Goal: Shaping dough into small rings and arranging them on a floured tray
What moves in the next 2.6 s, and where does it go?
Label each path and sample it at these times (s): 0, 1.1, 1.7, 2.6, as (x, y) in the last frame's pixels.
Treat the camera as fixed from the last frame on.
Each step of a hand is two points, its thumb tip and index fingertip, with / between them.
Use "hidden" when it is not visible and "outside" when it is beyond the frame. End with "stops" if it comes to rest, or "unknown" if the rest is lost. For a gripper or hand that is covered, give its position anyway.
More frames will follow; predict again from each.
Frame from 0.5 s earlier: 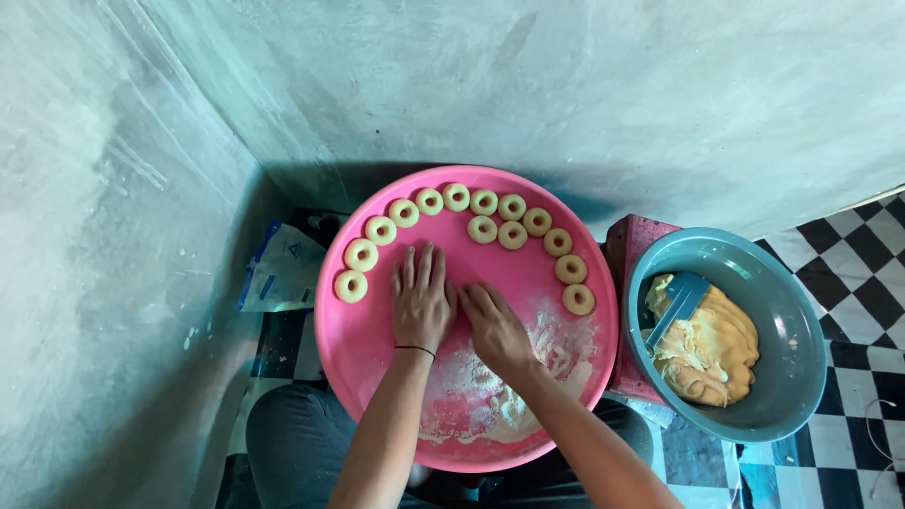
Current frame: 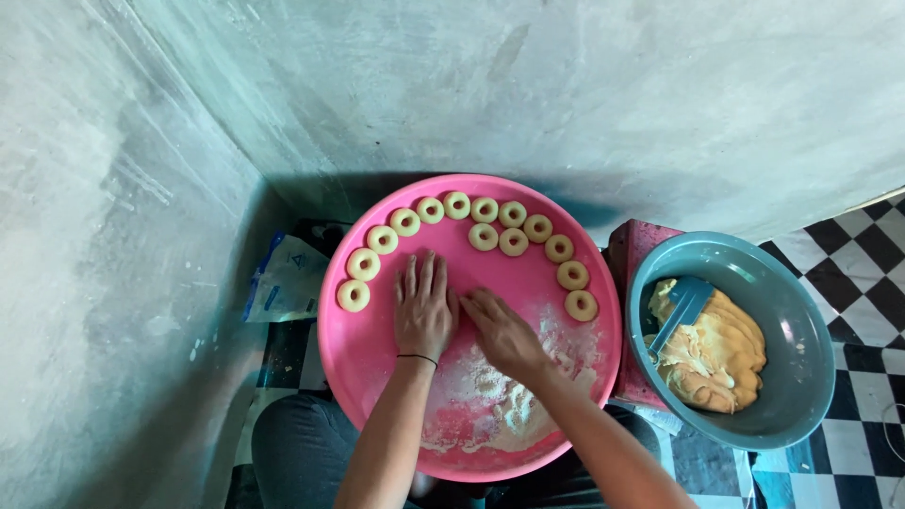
right hand: (474, 324)/(462, 302) (482, 294)/(490, 278) (480, 322)/(472, 294) (477, 327)/(465, 300)

